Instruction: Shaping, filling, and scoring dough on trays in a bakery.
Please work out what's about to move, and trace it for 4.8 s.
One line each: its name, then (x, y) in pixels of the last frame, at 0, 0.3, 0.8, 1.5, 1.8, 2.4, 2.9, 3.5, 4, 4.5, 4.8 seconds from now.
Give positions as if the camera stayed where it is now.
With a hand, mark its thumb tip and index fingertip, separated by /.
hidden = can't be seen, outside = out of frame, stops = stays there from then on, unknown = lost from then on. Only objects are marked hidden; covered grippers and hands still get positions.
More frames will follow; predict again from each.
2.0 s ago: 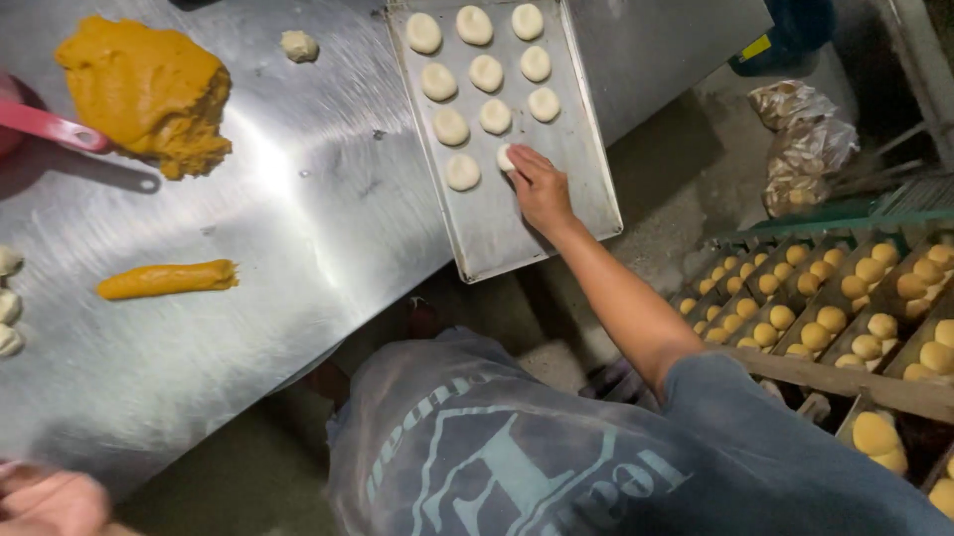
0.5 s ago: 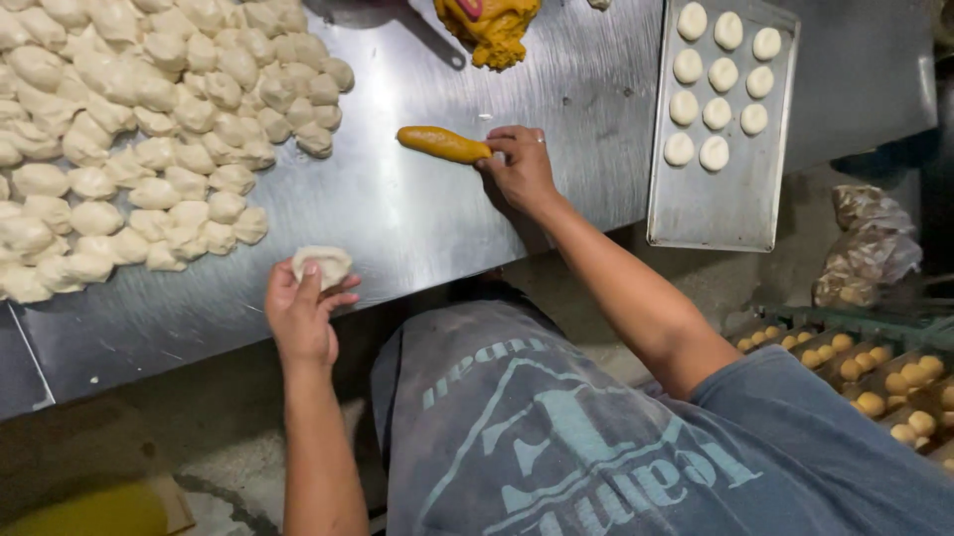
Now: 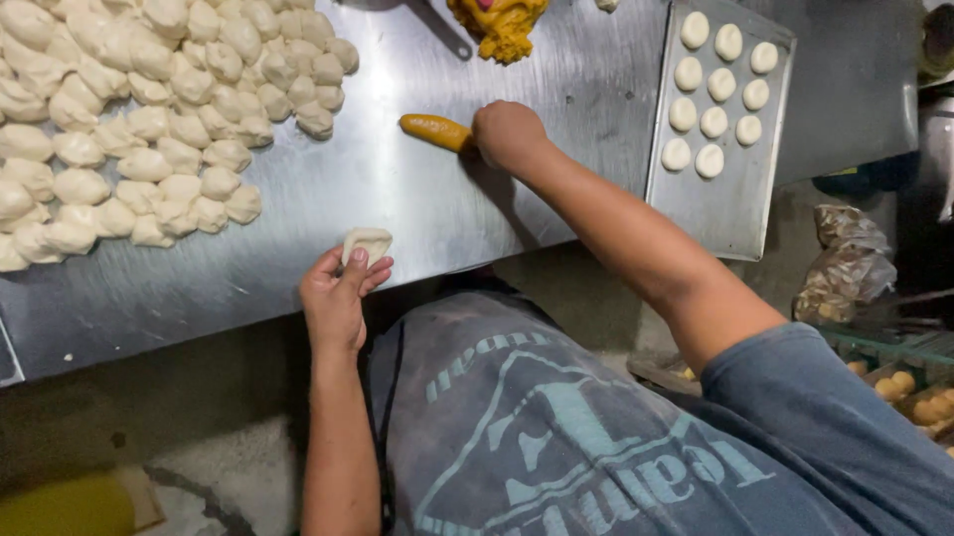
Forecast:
white dough piece: (367, 246) (392, 227) (514, 201) (499, 238) (512, 244) (625, 217) (574, 200) (588, 202) (564, 209) (574, 197) (635, 244)
small piece of orange filling: hidden (473, 153) (509, 199) (495, 232) (502, 239) hidden hidden hidden hidden hidden hidden
left hand: (361, 251)/(367, 241) (389, 235)/(383, 219) (505, 203)/(508, 194) (493, 246)/(486, 198) (512, 256)/(505, 216) (594, 222)/(603, 198) (563, 186)/(558, 192) (566, 205)/(566, 197) (410, 261)/(405, 234) (334, 171)/(310, 145) (353, 148)/(341, 137)
right hand: (488, 142)/(491, 138) (486, 170)/(474, 159) (531, 217)/(521, 196) (510, 247)/(502, 217) (518, 246)/(515, 224) (609, 227)/(607, 205) (558, 189)/(558, 192) (589, 217)/(585, 194) (556, 165)/(597, 132) (574, 190)/(596, 167) (629, 244)/(639, 231)

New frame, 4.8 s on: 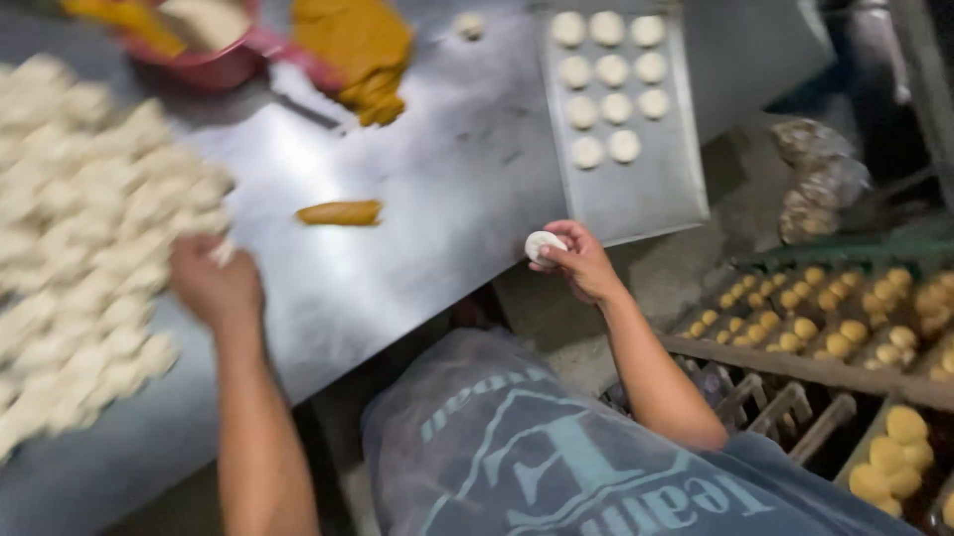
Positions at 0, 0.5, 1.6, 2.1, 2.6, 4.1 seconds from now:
white dough piece: (544, 247) (647, 139) (638, 125) stops
white dough piece: (221, 250) (362, 258) (437, 277) (239, 342) (267, 332) (390, 298)
orange filling log: (340, 214) (340, 214) (340, 214) (329, 194) (323, 181) (304, 200)
left hand: (233, 252)/(215, 248) (358, 262)/(345, 243) (425, 272)/(424, 258) (243, 340)/(238, 334) (277, 336)/(270, 325) (379, 303)/(372, 259)
right hand: (543, 245)/(549, 228) (634, 151)/(638, 134) (444, 273)/(445, 272) (365, 192)/(365, 178) (370, 171)/(372, 165) (395, 293)/(387, 271)

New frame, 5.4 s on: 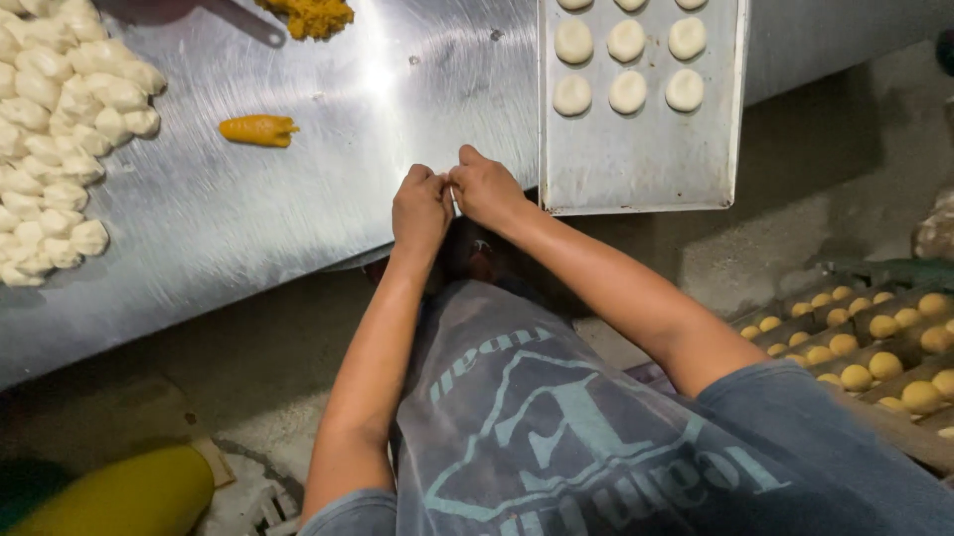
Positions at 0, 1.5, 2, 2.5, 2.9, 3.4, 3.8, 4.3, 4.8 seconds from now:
white dough piece: (453, 198) (494, 186) (558, 193) (608, 148) (592, 151) (551, 138) stops
white dough piece: hidden hidden (100, 250) (180, 179) (351, 213) (317, 210) (90, 277) (173, 275) (216, 235)
orange filling log: (258, 131) (258, 131) (258, 131) (258, 131) (258, 131) (258, 131) (235, 132) (233, 117) (199, 117)
left hand: (448, 180)/(448, 177) (222, 293)/(219, 273) (119, 255)/(86, 257) (162, 202)/(181, 193) (345, 212)/(349, 205) (290, 206)/(297, 196) (90, 279)/(89, 272) (170, 287)/(177, 271) (212, 240)/(220, 225)
right hand: (454, 183)/(453, 180) (493, 136)/(513, 98) (575, 193)/(565, 177) (607, 165)/(608, 141) (581, 178)/(578, 155) (342, 210)/(334, 194) (273, 138)/(268, 112) (285, 112)/(276, 104) (310, 166)/(300, 157)

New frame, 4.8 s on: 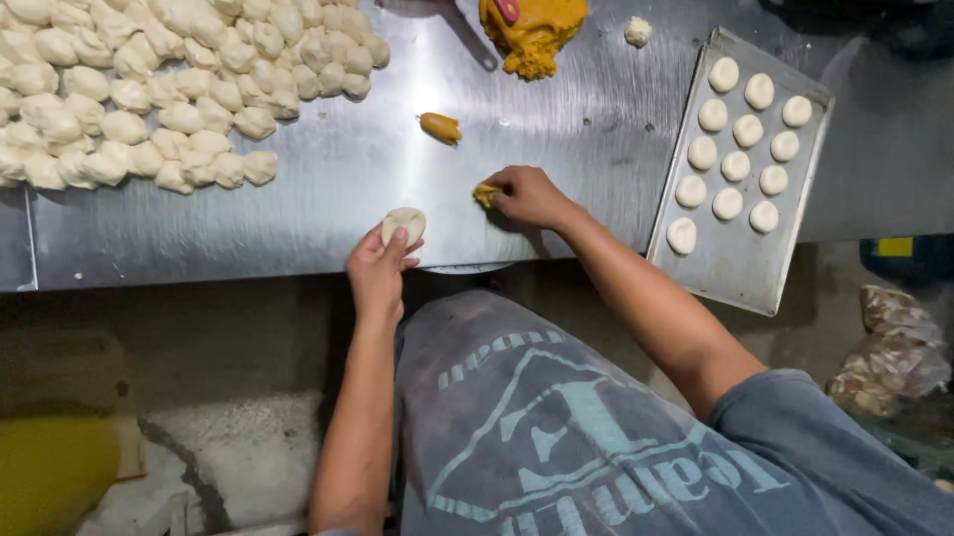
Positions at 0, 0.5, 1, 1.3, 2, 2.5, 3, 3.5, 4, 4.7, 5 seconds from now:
white dough piece: (402, 226) (524, 206) (496, 226) (502, 240) (593, 249) (568, 219) (575, 232) (567, 238) (576, 219) (720, 277) (722, 255)
white dough piece: (259, 167) (259, 167) (259, 167) (259, 167) (259, 167) (259, 167) (259, 167) (259, 167) (232, 172) (502, 195) (585, 226)
small piece of orange filling: (486, 194) (540, 206) (499, 227) (501, 236) (604, 253) hidden hidden hidden hidden hidden hidden
left hand: (404, 230)/(404, 218) (531, 211)/(532, 195) (488, 241)/(489, 200) (497, 247)/(508, 206) (593, 251)/(605, 231) (571, 222)/(573, 218) (573, 228)/(570, 223) (391, 240)/(394, 229) (246, 202)/(239, 184) (468, 194)/(444, 174) (543, 228)/(534, 211)
right hand: (493, 197)/(484, 186) (558, 221)/(554, 202) (509, 231)/(504, 211) (510, 245)/(513, 223) (601, 260)/(605, 240) (577, 225)/(575, 220) (588, 247)/(588, 232) (568, 193)/(608, 177) (583, 193)/(602, 176) (738, 283)/(735, 267) (721, 273)/(727, 251)

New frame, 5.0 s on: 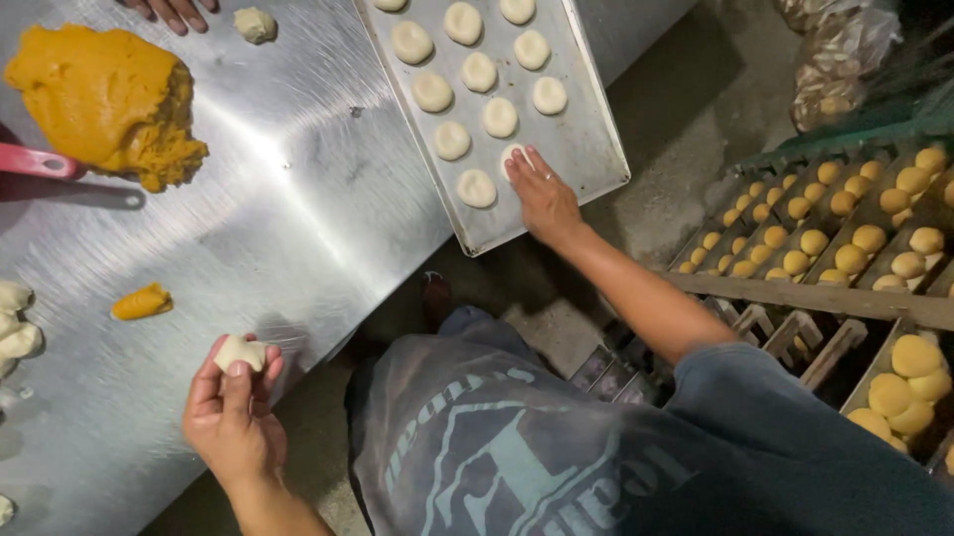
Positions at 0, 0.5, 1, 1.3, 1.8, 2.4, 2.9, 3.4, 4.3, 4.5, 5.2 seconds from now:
white dough piece: (516, 161) (458, 197) stops
white dough piece: (240, 353) (297, 353) (41, 496) outside (69, 524) (113, 365) (84, 435) (54, 463) (71, 430) (149, 388) (284, 309)
orange filling log: (142, 302) (142, 302) (142, 302) (114, 338) (183, 275) (180, 304) (158, 380) (145, 402) (159, 369) (211, 347) (312, 296)
left hand: (232, 362)/(221, 342) (297, 350)/(297, 337) (31, 502)/(53, 489) outside (63, 530)/(76, 504) (103, 382)/(129, 348) (69, 462)/(87, 415) (51, 476)/(71, 428) (46, 460)/(44, 412) (128, 428)/(91, 386) (287, 341)/(243, 297)
right hand: (525, 184)/(510, 158) (343, 344)/(328, 312) (87, 397)/(64, 361) (53, 407)/(2, 397) (146, 323)/(156, 309) (127, 371)/(95, 350) (118, 346)/(94, 329) (48, 481)/(45, 466) (55, 446)/(54, 417) (160, 381)/(149, 358) (294, 300)/(278, 286)

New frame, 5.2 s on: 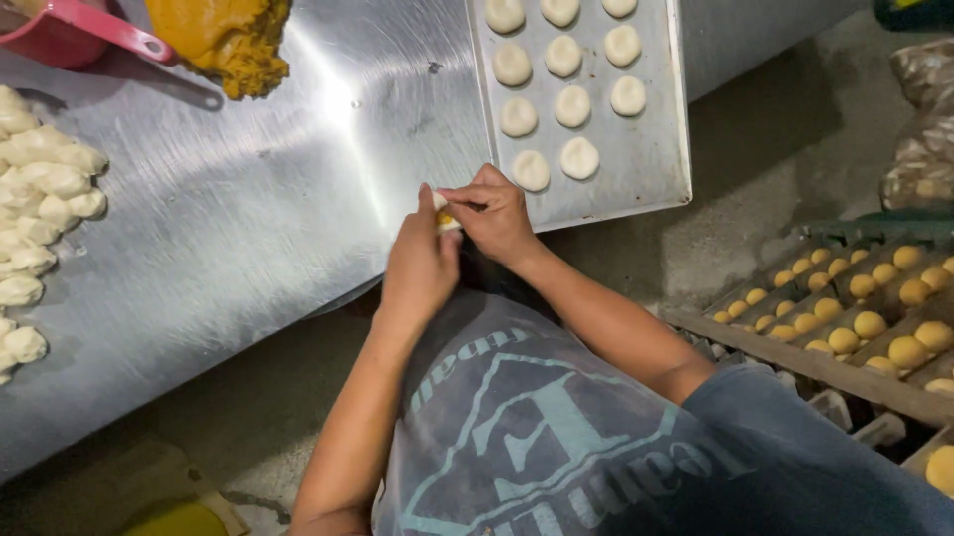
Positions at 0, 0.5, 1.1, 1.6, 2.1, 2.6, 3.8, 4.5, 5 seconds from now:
white dough piece: (443, 211) (429, 221) (407, 223) (438, 227) (463, 212) (523, 232) (635, 151) stops
metal baking tray: (575, 82) (575, 82) (575, 82) (575, 82) (575, 82) (575, 82) (568, 78) (582, 62) (582, 62)
left hand: (450, 234)/(428, 187) (427, 223)/(423, 207) (401, 231)/(403, 218) (389, 281)/(391, 259) (311, 326)/(311, 303) (376, 303)/(376, 285) (382, 221)/(347, 207) (397, 196)/(344, 178) (404, 196)/(356, 177)
right hand: (450, 208)/(442, 191) (441, 222)/(434, 208) (429, 225)/(427, 207) (452, 226)/(450, 216) (454, 167)/(473, 126) (531, 233)/(535, 210) (659, 26)/(665, 7) outside outside

